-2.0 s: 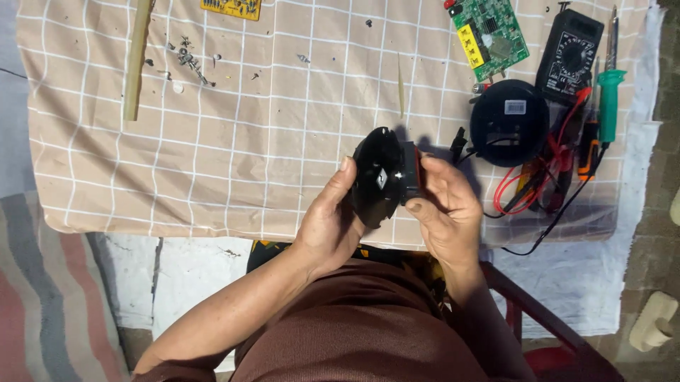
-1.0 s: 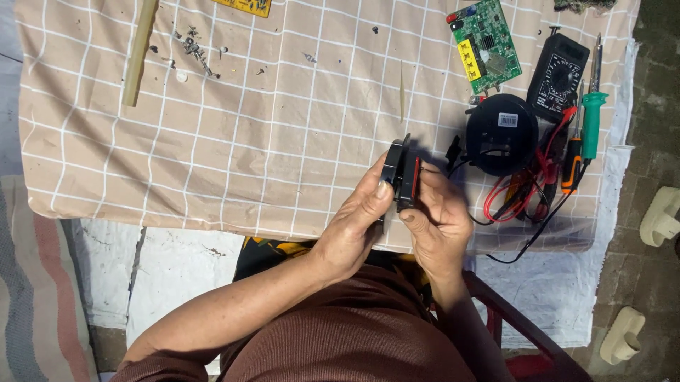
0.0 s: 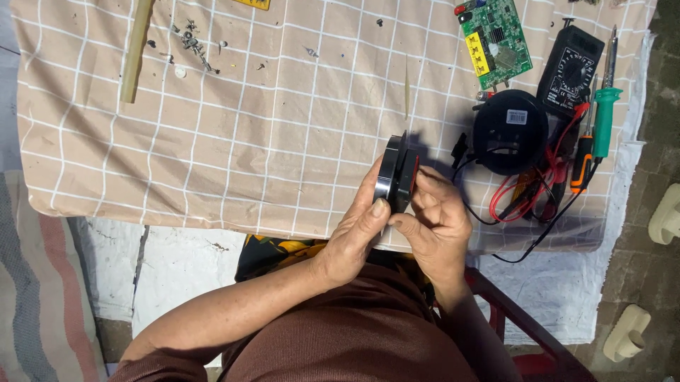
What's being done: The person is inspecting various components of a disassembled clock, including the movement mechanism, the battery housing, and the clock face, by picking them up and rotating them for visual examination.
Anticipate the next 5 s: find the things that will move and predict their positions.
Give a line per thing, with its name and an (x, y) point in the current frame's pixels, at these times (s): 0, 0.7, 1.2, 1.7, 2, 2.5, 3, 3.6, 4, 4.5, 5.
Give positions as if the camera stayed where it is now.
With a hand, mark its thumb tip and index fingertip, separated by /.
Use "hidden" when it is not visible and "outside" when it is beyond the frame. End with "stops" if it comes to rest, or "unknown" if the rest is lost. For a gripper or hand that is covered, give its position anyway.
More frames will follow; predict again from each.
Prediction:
round black clock housing with cream dial: (391, 174) (384, 185) (380, 188) (383, 184) (380, 181) (383, 167) (386, 170) (381, 172) (379, 173) (382, 176) (384, 167)
black clock movement with red battery: (406, 180) (401, 191) (396, 192) (398, 187) (397, 183) (401, 176) (405, 179) (396, 179) (394, 178) (395, 182) (397, 176)
left hand: (387, 205)/(390, 155) (367, 167)/(406, 177) (364, 157)/(400, 174) (364, 158)/(404, 167) (370, 160)/(408, 160) (371, 182)/(395, 144) (376, 186)/(397, 151) (378, 185)/(385, 150) (372, 182)/(382, 154) (357, 170)/(385, 149) (371, 162)/(397, 143)
right hand: (392, 217)/(420, 175) (389, 216)/(415, 167) (389, 214)/(402, 174) (382, 215)/(405, 173) (380, 215)/(402, 177) (383, 211)/(413, 176) (388, 214)/(414, 179) (382, 211)/(416, 173) (376, 207)/(410, 171) (371, 210)/(415, 166) (382, 200)/(417, 151)

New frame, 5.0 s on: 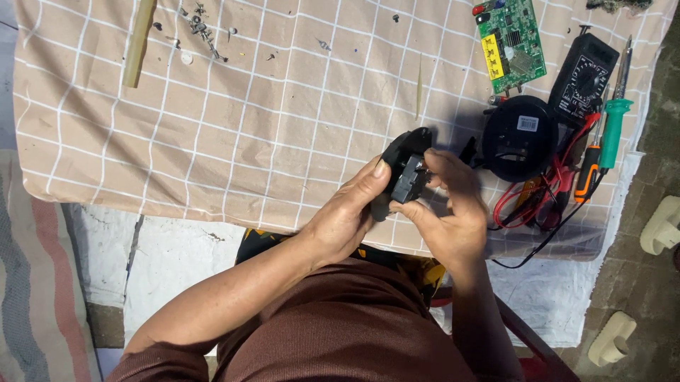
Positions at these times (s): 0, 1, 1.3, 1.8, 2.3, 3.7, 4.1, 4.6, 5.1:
round black clock housing with cream dial: (398, 170) (408, 63) (407, 7) (403, 13) (398, 17) (395, 23) (392, 23) (429, 28) (425, 36)
black clock movement with red battery: (410, 178) (424, 72) (422, 13) (420, 21) (434, 29) (419, 30) (414, 31) hidden hidden
left hand: (388, 164)/(412, 145) (366, 28)/(414, 45) outside outside outside (388, 19)/outside (380, 17)/outside (413, 18)/(410, 17) (421, 24)/(414, 15)
right hand: (393, 202)/(433, 154) (392, 95)/(451, 45) (392, 38)/outside (405, 56)/(433, 23) (430, 57)/(445, 24) (423, 63)/(433, 27) (373, 68)/(433, 23) (454, 29)/(456, 11) (443, 26)/(449, 23)

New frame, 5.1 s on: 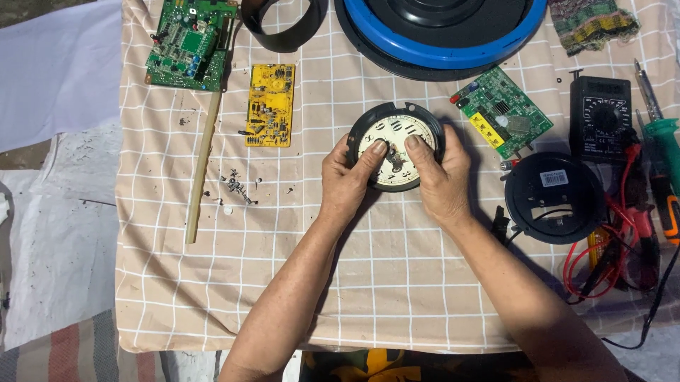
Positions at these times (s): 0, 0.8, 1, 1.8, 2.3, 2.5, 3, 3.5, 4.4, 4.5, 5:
left hand: (388, 141)/(382, 135) (383, 142)/(378, 137) (338, 133)/(382, 132) (340, 130)/(398, 129) (337, 130)/(400, 130) (334, 130)/(399, 130) (343, 137)/(398, 131) (342, 138)/(393, 132) (345, 137)/(392, 132) (349, 139)/(390, 131) (377, 155)/(381, 130)
right hand: (407, 136)/(414, 130) (403, 139)/(416, 135) (410, 136)/(415, 138) (416, 134)/(428, 135) (435, 123)/(433, 141) (426, 126)/(428, 142) (421, 130)/(425, 141) (422, 126)/(428, 135) (422, 128)/(428, 131) stops

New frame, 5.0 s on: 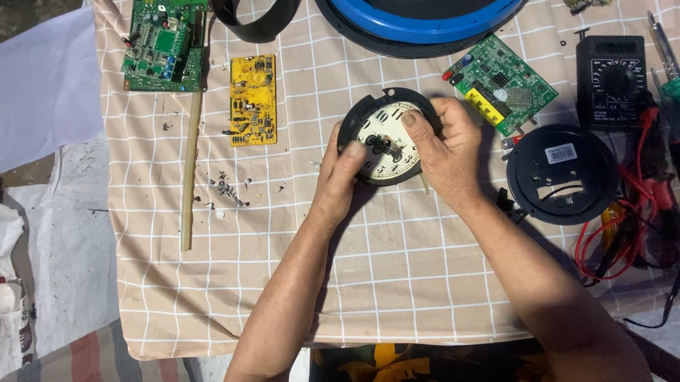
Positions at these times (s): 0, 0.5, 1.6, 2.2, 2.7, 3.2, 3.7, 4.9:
round black clock housing with cream dial: (389, 137) (383, 134) (383, 132) (390, 123) (384, 122) (373, 133) (383, 125) (352, 117)
left hand: (361, 140)/(367, 113) (369, 132)/(362, 117) (324, 128)/(361, 104) (334, 124)/(352, 112) (327, 121)/(349, 111) (340, 131)/(354, 123) (320, 121)/(371, 106) (325, 136)/(344, 118)
right hand: (410, 111)/(418, 113) (393, 122)/(402, 111) (394, 121)/(403, 109) (406, 110)/(415, 110) (405, 110)/(419, 99) (403, 110)/(401, 111) (417, 105)/(434, 93) (348, 172)/(383, 113)

